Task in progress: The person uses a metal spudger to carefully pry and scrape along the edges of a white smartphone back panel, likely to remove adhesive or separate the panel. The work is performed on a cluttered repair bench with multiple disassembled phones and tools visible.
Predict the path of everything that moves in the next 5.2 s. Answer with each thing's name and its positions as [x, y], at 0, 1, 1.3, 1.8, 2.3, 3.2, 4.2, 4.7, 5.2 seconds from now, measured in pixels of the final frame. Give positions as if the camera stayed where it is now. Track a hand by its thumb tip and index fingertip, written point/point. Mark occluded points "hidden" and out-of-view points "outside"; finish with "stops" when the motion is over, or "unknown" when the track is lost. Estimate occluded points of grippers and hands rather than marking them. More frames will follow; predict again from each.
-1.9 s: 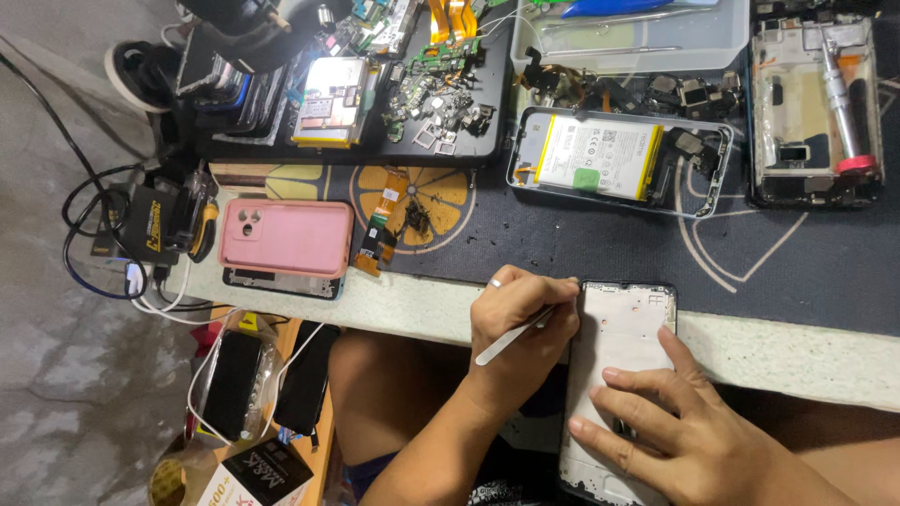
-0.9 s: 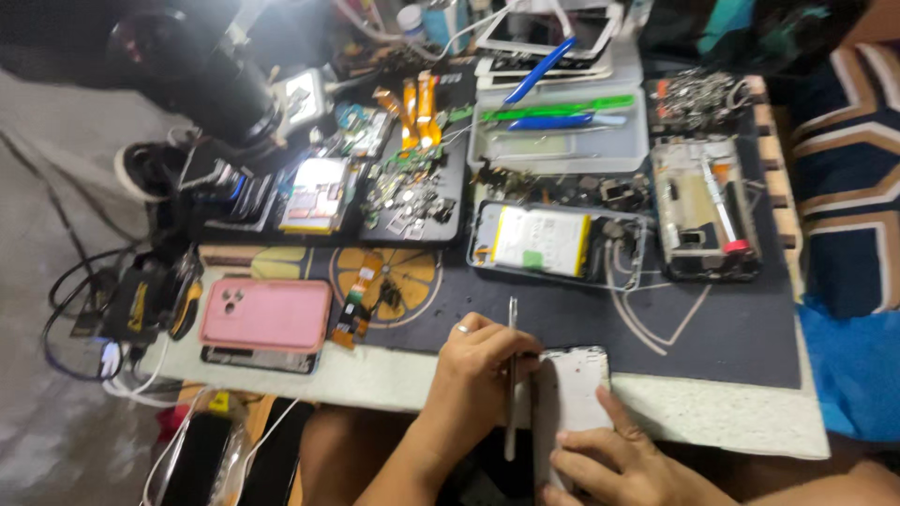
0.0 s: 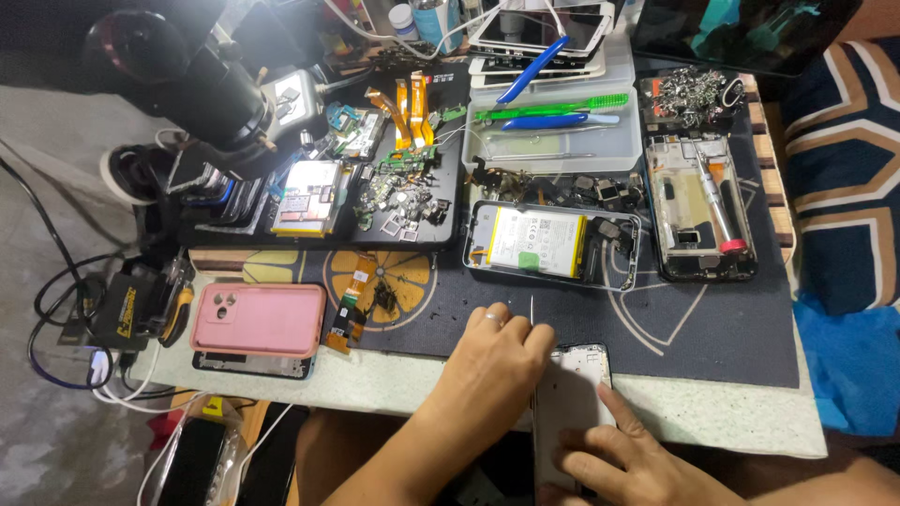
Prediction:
metal tweezers: [533, 377] [415, 377] [442, 388] [473, 380] [506, 388] [402, 404] [434, 398] stops
white smartphone panel: [575, 432] [563, 447] [546, 449] [549, 431] [555, 418] [552, 438] stops
left hand: [534, 356]/[535, 353] [431, 350]/[412, 356] [461, 365]/[452, 361] [487, 361]/[483, 363] [512, 362]/[506, 361] [451, 364]/[467, 339] [469, 385]/[468, 366] stops
right hand: [564, 497]/[566, 478] outside/[542, 500] outside/[525, 503] [567, 485]/[552, 465] [570, 487]/[554, 493] outside/[542, 497] outside/[546, 491] outside/[544, 505] outside/[543, 498]

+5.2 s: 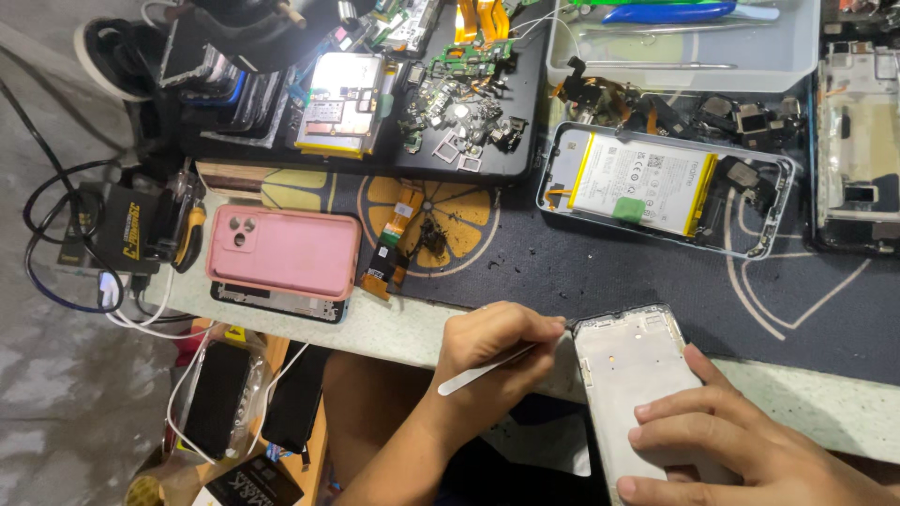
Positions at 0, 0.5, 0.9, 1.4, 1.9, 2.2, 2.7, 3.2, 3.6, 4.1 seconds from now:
metal tweezers: [505, 358] [510, 360] [507, 360] [507, 366] [508, 371] [509, 369] [508, 368] [535, 349] [565, 358] [564, 348]
white smartphone panel: [643, 422] [646, 422] [649, 421] [643, 422] [645, 422] [645, 424] [639, 422] [638, 418] [628, 402] [628, 397]
left hand: [550, 346]/[552, 334] [557, 347]/[556, 335] [556, 352]/[549, 338] [557, 344]/[548, 339] [558, 353]/[552, 346] [555, 353]/[554, 343] [558, 339]/[555, 340] [561, 329]/[573, 313] [562, 339]/[567, 336] [561, 333]/[563, 328]
right hand: outside/[627, 486] outside/[625, 490] [680, 497]/[626, 487] [678, 498]/[623, 491] [684, 503]/[621, 487] outside/[623, 489] outside/[621, 485] outside/[621, 487] [643, 501]/[625, 483] [641, 486]/[605, 475]

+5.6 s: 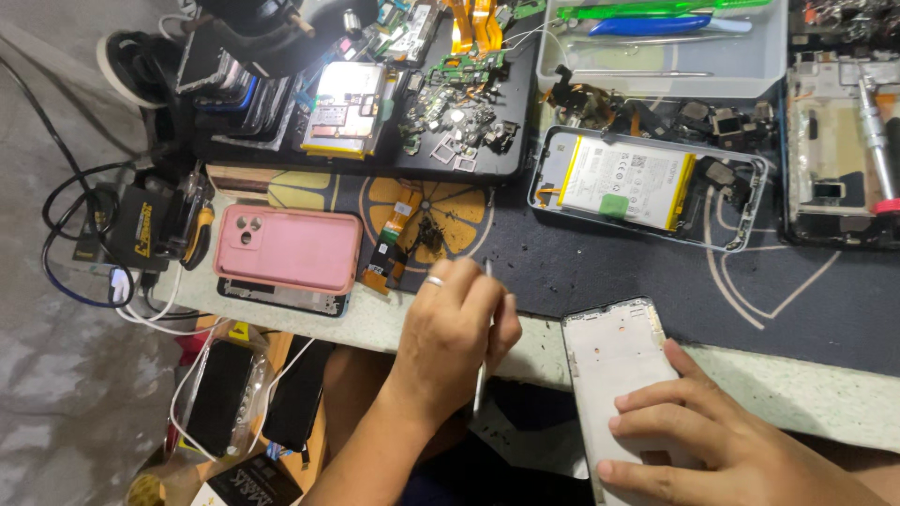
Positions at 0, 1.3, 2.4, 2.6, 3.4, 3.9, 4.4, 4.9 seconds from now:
metal tweezers: [484, 337] [495, 352] [498, 357] [504, 353] [560, 330] [568, 336] [552, 333] [538, 334]
white smartphone panel: [629, 410] [644, 407] [647, 408] [644, 407] [630, 409] stops
left hand: [509, 299]/[498, 302] [529, 357]/[532, 342] [533, 354]/[530, 340] [538, 355]/[542, 336] [564, 330]/[575, 324] [564, 332]/[572, 324] [562, 336]/[561, 329] [553, 333]/[555, 328]
right hand: outside/[610, 480] [682, 490]/[634, 470] [684, 495]/[636, 470] [683, 495]/[639, 468] [656, 503]/[621, 483] outside/[624, 484] outside/[618, 478] outside/[616, 476]

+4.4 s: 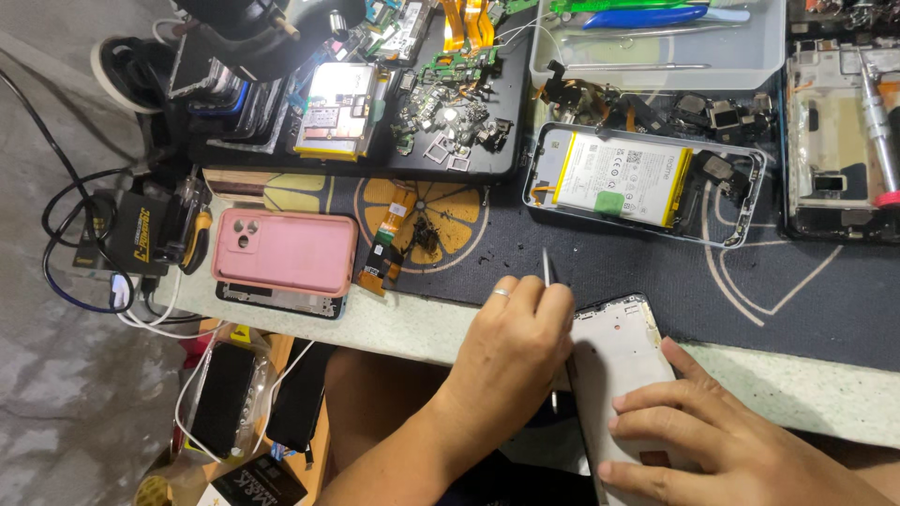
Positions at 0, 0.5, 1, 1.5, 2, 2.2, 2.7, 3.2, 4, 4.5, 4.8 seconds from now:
metal tweezers: [550, 330] [535, 332] [570, 333] [580, 330] [569, 324] [565, 322] [499, 326] [488, 343] [502, 335] stops
white smartphone panel: [629, 405] [628, 407] [625, 395] [627, 395] [630, 400] [630, 401] [646, 400] [680, 391] stops
left hand: [559, 333]/[558, 326] [550, 331]/[551, 326] [566, 335]/[575, 322] [581, 331]/[580, 319] [567, 325]/[573, 312] [569, 315]/[572, 306] [535, 312]/[547, 282] [530, 339]/[544, 320] [530, 343]/[552, 326] stops
right hand: outside/[618, 476] outside/[616, 474] [650, 494]/[620, 481] [648, 494]/[629, 481] [660, 501]/[618, 475] [657, 500]/[613, 473] [687, 496]/[632, 469] [740, 482]/[703, 462] [764, 470]/[724, 467] [762, 476]/[718, 469] [765, 468]/[722, 466]

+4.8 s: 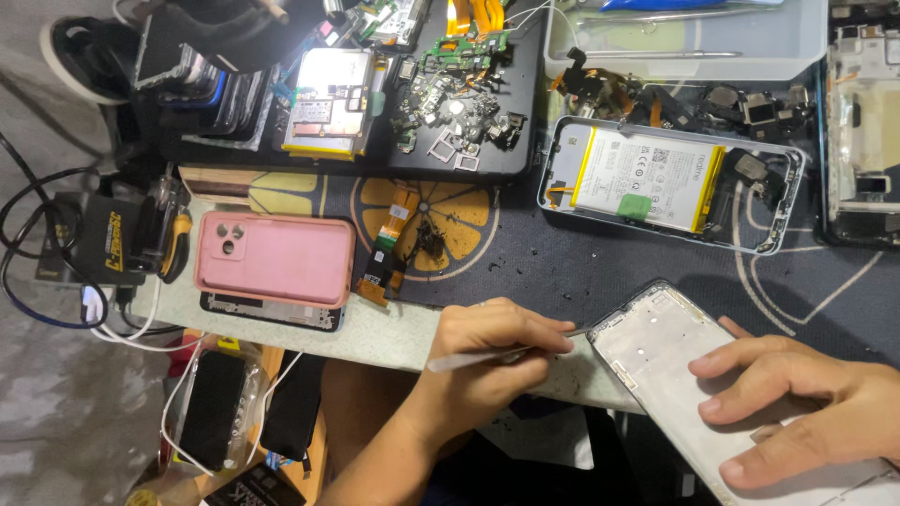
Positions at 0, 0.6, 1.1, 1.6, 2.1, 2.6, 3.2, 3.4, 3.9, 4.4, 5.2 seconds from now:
metal tweezers: [503, 349] [504, 353] [504, 355] [502, 355] [504, 358] [562, 338] [584, 334] [573, 328] [510, 354] [505, 353] [513, 397]
white smartphone panel: [700, 392] [697, 394] [694, 394] [692, 395] [694, 396] [691, 389] [717, 393] [704, 395] [711, 401] [728, 408] [677, 404]
left hand: [541, 359]/[561, 345] [545, 362]/[559, 349] [546, 363]/[558, 350] [544, 359]/[556, 349] [555, 359]/[568, 340] [576, 331]/[588, 322] [587, 337]/[593, 327] [582, 323]/[589, 318] [551, 348]/[564, 313] [533, 335]/[543, 313] [550, 377]/[542, 366]
right hand: [790, 478]/[746, 478] [788, 482]/[741, 481] [783, 479]/[738, 476] [780, 484]/[739, 478] [776, 482]/[742, 477] [753, 497]/[709, 476] outside/[710, 487] outside/[710, 483] [758, 495]/[719, 459] [795, 496]/[737, 463] outside/[684, 489]

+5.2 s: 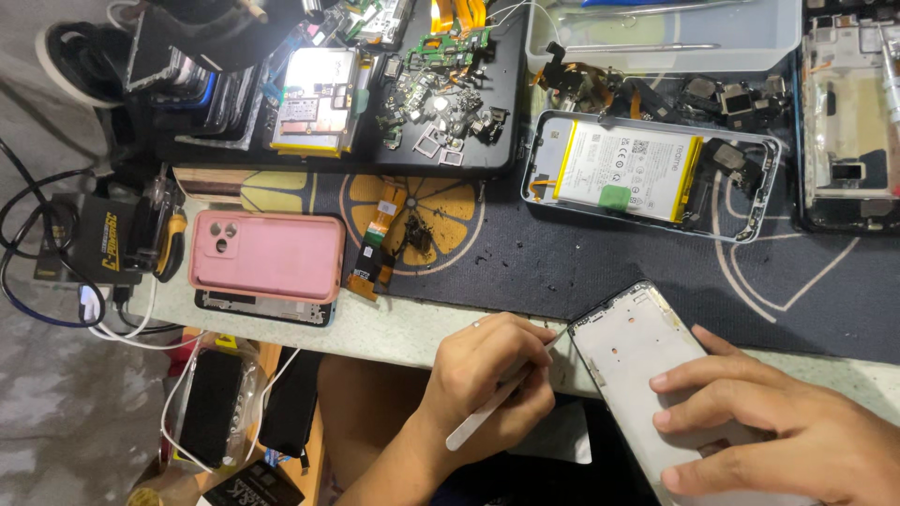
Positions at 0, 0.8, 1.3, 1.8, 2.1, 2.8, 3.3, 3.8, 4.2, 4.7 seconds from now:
metal tweezers: [506, 389] [507, 377] [505, 386] [504, 392] [505, 391] [511, 389] [515, 412] [551, 407] [552, 410] [511, 395]
white smartphone panel: [671, 398] [691, 405] [696, 403] [689, 403] [691, 401] [697, 401] [677, 400] [705, 387] [691, 386] [684, 393]
left hand: [543, 370]/[534, 359] [551, 360]/[541, 351] [543, 373]/[534, 362] [546, 370]/[536, 364] [544, 373]/[533, 365] [551, 365]/[541, 360] [559, 397]/[560, 385] [582, 374]/[579, 369] [582, 377]/[583, 371] [551, 375]/[543, 365]
right hand: outside/[677, 482] [747, 503]/[705, 476] [759, 503]/[717, 468] outside/[714, 472] outside/[715, 471] outside/[714, 472] [748, 482]/[680, 449] [800, 428]/[768, 323] [625, 436]/[623, 301] [632, 420]/[623, 299]

